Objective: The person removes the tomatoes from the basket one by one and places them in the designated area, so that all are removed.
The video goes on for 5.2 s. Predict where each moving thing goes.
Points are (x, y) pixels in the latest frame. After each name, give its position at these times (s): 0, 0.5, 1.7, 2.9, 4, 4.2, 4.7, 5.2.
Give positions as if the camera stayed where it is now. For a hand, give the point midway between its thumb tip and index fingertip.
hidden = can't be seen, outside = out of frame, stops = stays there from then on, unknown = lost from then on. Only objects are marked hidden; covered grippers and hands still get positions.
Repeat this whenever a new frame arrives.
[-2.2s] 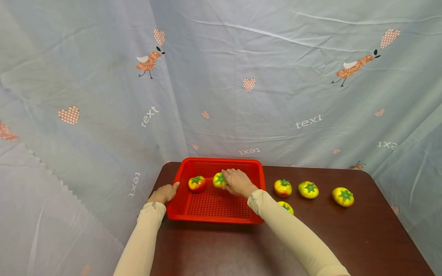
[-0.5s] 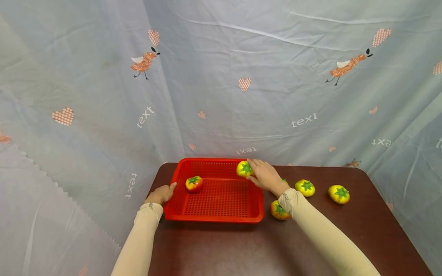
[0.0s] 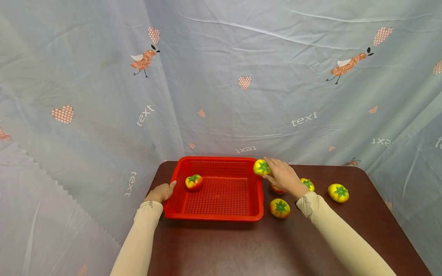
yellow tomato with green top: (262, 168) (285, 176) (303, 202) (306, 206) stops
right hand: (254, 168) (277, 175) (295, 202) (297, 205) (299, 203) (299, 202) (296, 195) (284, 184)

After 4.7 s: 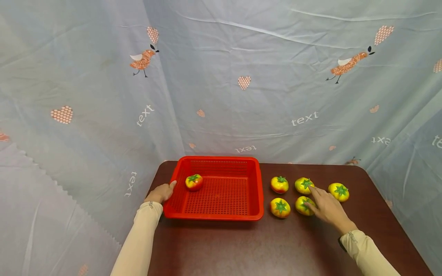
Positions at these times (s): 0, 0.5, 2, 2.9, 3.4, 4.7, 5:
right hand: (296, 194) (284, 184) (249, 170) (240, 168) (232, 169) (210, 170) (205, 171)

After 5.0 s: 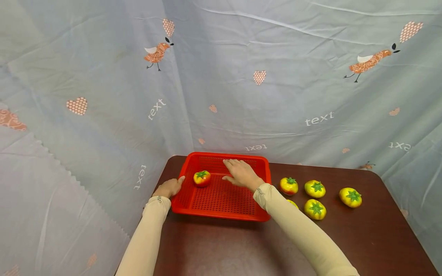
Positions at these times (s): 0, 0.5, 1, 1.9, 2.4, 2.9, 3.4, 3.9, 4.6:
red-yellow tomato with green top: (202, 179) (202, 179) (202, 179) (201, 178) (201, 178) (202, 176) (201, 177) (202, 175) (211, 171)
right hand: (214, 169) (205, 173) (201, 175) (195, 175) (194, 176) (196, 174) (193, 175) (195, 172) (204, 169)

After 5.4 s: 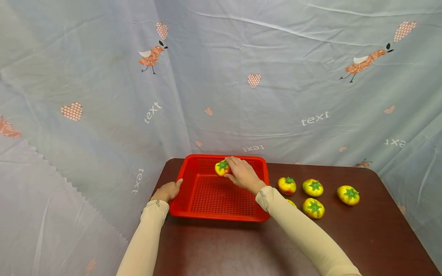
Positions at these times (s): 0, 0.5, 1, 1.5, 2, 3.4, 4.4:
red-yellow tomato with green top: (222, 168) (234, 165) (255, 165) (274, 167) (312, 179) (338, 208) (337, 207)
right hand: (216, 167) (227, 163) (247, 163) (266, 167) (304, 179) (330, 208) (330, 206)

